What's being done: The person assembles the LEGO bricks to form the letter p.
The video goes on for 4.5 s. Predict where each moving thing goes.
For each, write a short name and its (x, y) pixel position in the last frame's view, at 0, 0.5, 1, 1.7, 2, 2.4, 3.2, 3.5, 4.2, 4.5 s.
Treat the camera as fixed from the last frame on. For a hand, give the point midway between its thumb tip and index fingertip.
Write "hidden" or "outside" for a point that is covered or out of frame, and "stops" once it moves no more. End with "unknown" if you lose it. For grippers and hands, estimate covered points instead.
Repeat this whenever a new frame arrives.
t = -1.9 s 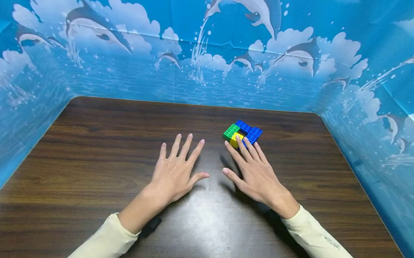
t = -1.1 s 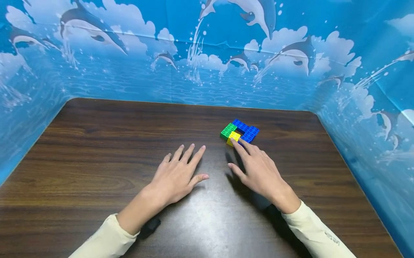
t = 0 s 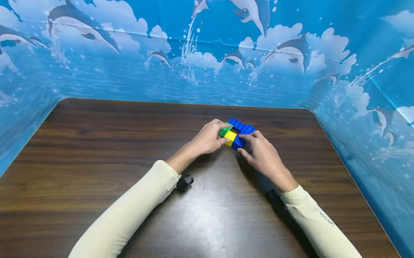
yellow square brick: (230, 138) (228, 141) (221, 146) (211, 153) (209, 153) (208, 153) (209, 157) stops
blue square brick: (237, 143) (238, 145) (238, 147) (230, 146) (226, 144) (220, 143) (211, 146) stops
left hand: (226, 133) (226, 140) (218, 145) (208, 154) stops
right hand: (234, 144) (234, 146) (235, 146) (227, 144) (224, 142) (217, 140) (208, 144) stops

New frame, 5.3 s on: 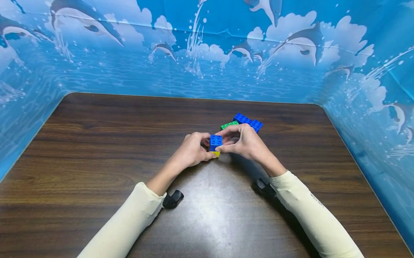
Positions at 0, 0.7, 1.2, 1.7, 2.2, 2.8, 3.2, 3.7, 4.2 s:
blue square brick: hidden hidden hidden (251, 134) (251, 134) (251, 135) (249, 135) (245, 134) (239, 130)
right hand: (212, 143) (216, 138) (233, 130) (245, 129) (248, 131) (247, 132) (246, 132) (243, 130) (237, 127)

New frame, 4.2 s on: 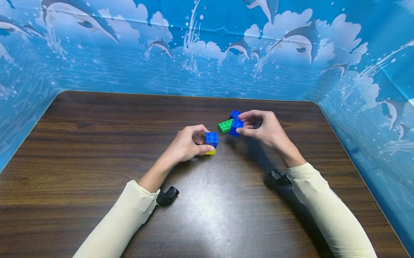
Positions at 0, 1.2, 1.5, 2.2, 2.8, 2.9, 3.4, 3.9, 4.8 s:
blue square brick: (236, 128) (218, 126) (215, 129) (213, 130) (213, 130) (213, 130) (216, 126) (216, 123) (212, 128)
right hand: (234, 125) (215, 123) (212, 126) (209, 128) (210, 128) (210, 128) (213, 123) (213, 120) (209, 130)

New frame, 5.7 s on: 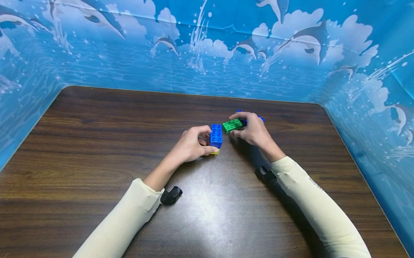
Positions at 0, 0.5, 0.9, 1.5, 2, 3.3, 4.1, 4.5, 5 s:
green rectangular brick: (232, 125) (230, 127) (229, 127) (230, 125) (232, 122) (223, 128) (222, 133) stops

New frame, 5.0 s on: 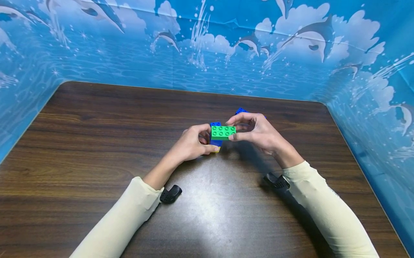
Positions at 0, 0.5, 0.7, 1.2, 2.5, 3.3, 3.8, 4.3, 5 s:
blue square brick: (257, 120) (257, 120) (257, 120) (257, 120) (257, 120) (258, 121) (259, 120) (260, 116) (249, 115)
right hand: (225, 132) (225, 132) (225, 132) (231, 124) (257, 113) (256, 118) (257, 117) (258, 114) (247, 112)

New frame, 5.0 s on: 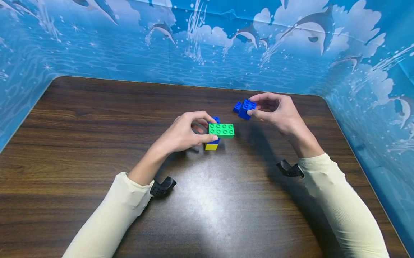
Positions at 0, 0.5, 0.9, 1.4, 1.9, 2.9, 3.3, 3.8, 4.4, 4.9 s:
yellow square brick: (212, 147) (211, 147) (211, 147) (211, 147) (211, 146) (211, 147) (210, 146) (203, 144) (197, 143) (198, 143)
blue square brick: (213, 142) (213, 142) (213, 142) (213, 142) (213, 142) (213, 142) (212, 141) (206, 139) (199, 138) (200, 138)
blue square brick: (247, 110) (236, 111) (226, 116) (218, 121) (216, 123) (217, 123) (215, 122) (207, 121) (200, 119) (201, 119)
green rectangular brick: (221, 130) (221, 131) (221, 131) (222, 134) (222, 136) (224, 135) (223, 132) (215, 128) (209, 126) (210, 126)
left hand: (211, 132) (211, 134) (210, 134) (210, 134) (209, 134) (209, 134) (208, 134) (200, 132) (192, 130) (193, 130)
right hand: (245, 106) (236, 108) (225, 113) (217, 119) (213, 121) (214, 122) (218, 116) (224, 114) (220, 122) (215, 122)

